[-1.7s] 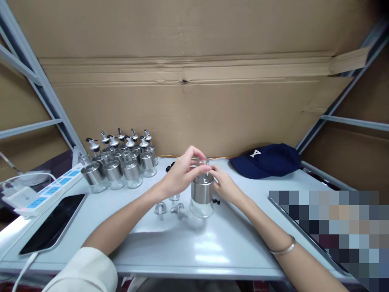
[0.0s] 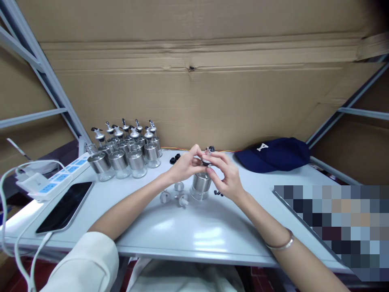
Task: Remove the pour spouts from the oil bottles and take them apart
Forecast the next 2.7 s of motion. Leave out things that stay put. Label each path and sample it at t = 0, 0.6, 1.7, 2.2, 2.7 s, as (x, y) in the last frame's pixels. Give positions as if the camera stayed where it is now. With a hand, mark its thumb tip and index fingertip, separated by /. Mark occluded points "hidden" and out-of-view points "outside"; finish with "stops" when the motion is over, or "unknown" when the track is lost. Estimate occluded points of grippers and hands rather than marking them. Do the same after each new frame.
glass oil bottle with steel sleeve: (202, 182) (203, 182) (204, 181) (171, 156) (156, 162)
assembled silver and black pour spout: (207, 156) (210, 158) (210, 157) (174, 128) (152, 141)
left hand: (211, 170)/(200, 159) (208, 172)/(201, 160) (209, 171)/(207, 158) (176, 142)/(172, 128) (155, 154)/(155, 137)
right hand: (210, 168)/(202, 158) (207, 168)/(207, 161) (209, 166)/(211, 156) (220, 166)/(226, 149) (219, 166)/(224, 150)

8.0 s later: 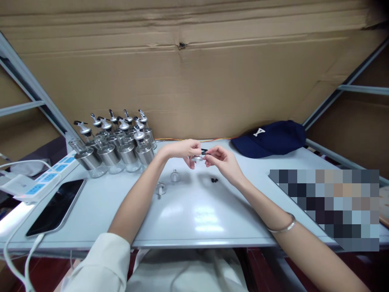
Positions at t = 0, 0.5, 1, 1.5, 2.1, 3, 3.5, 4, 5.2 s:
silver pour spout body: (196, 158) (191, 163) (191, 166) (192, 166) (193, 165) (193, 166) (194, 164) (199, 159) (215, 149)
left hand: (200, 156)/(198, 153) (196, 165)/(194, 161) (196, 166)/(193, 161) (195, 166)/(193, 163) (197, 166)/(193, 163) (197, 167)/(194, 167) (199, 165)/(194, 165) (204, 164)/(196, 163) (179, 152)/(188, 145)
right hand: (204, 157)/(208, 155) (206, 155)/(205, 156) (207, 154)/(207, 155) (207, 154)/(205, 154) (202, 160)/(201, 159) (200, 162)/(202, 162) (201, 161)/(203, 162) (196, 166)/(205, 160) (215, 145)/(219, 141)

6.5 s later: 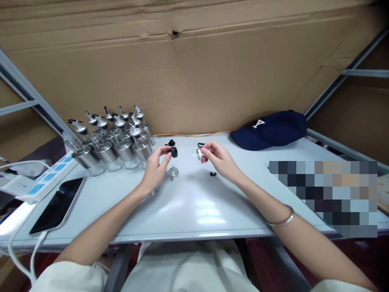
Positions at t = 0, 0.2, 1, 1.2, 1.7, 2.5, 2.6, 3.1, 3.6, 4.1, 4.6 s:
silver pour spout body: (200, 154) (199, 156) (190, 162) (189, 162) (190, 164) (190, 169) (190, 169) (189, 162) (188, 163) (189, 164) (189, 170)
black ribbed stopper: (174, 152) (173, 157) (184, 162) (184, 162) (185, 165) (186, 170) (186, 169) (186, 164) (188, 167) (189, 169) (190, 174)
left hand: (170, 154)/(171, 150) (171, 157)/(172, 155) (183, 167)/(182, 161) (182, 166)/(182, 160) (184, 169)/(185, 164) (186, 173)/(188, 169) (187, 172)/(187, 168) (183, 170)/(187, 162) (186, 167)/(185, 162) (189, 173)/(183, 167) (192, 182)/(183, 173)
right hand: (201, 147)/(203, 152) (199, 151)/(201, 154) (193, 162)/(194, 162) (192, 165)/(193, 164) (193, 166)/(193, 165) (192, 170)/(195, 171) (191, 168)/(194, 171) (190, 169)/(186, 160) (190, 169)/(186, 161) (191, 174)/(188, 165) (195, 180)/(192, 173)

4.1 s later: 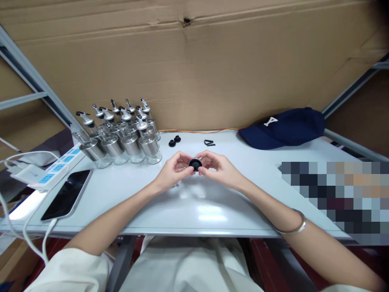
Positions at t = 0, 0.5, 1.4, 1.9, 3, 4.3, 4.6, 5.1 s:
silver pour spout body: (196, 161) (196, 166) (196, 163) (194, 163) (194, 160) (199, 167) stops
small black spout tip: hidden hidden hidden hidden (188, 152) (194, 158) (195, 160) (199, 160)
black ribbed stopper: (196, 165) (196, 171) (196, 168) (194, 169) (196, 167) (198, 174) stops
black spout lever: (211, 144) (211, 144) (211, 144) (211, 144) (211, 144) (211, 145) (216, 153) (220, 158)
left hand: (196, 169)/(190, 163) (199, 179)/(189, 170) (197, 174)/(189, 166) (192, 175)/(192, 166) (195, 172)/(198, 158) (199, 181)/(206, 167) (199, 181)/(206, 170) (201, 183)/(209, 173)
right hand: (198, 171)/(195, 162) (201, 177)/(199, 170) (200, 173)/(195, 165) (199, 175)/(199, 168) (200, 167)/(200, 165) (218, 149)/(211, 146) (219, 154)/(215, 154) (227, 159)/(225, 161)

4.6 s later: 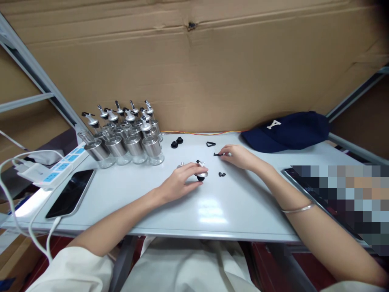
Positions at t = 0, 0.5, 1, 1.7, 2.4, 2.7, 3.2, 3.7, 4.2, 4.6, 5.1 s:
silver pour spout body: (202, 170) (204, 169) (203, 170) (201, 167) (202, 168) (200, 166) (200, 168) (197, 162) stops
small black spout tip: (198, 161) (202, 162) (201, 162) (199, 158) (199, 156) (197, 156) (197, 157) (193, 153) hidden hidden hidden
black ribbed stopper: (201, 178) (201, 178) (201, 179) (200, 174) (201, 176) (199, 174) (199, 175) (197, 167) stops
black spout lever: (219, 155) (223, 160) (206, 155) (203, 155) (203, 155) (201, 154) (201, 157) (197, 153) (196, 156) stops
left hand: (202, 183)/(209, 171) (204, 185)/(212, 175) (204, 185)/(199, 150) (202, 180)/(199, 152) (203, 182)/(200, 151) (201, 179)/(197, 151) (202, 181)/(198, 153) (199, 173)/(193, 147) (198, 169)/(201, 159) (194, 164)/(200, 158) (198, 170)/(201, 162)
right hand: (222, 156)/(218, 156) (229, 161)/(228, 163) (212, 161)/(213, 166) (211, 164)/(208, 167) (209, 163)/(201, 158) (202, 178)/(200, 156) (203, 175)/(202, 163) (201, 176)/(199, 161) (204, 173)/(202, 166) (204, 172)/(203, 168) (203, 173)/(204, 171)

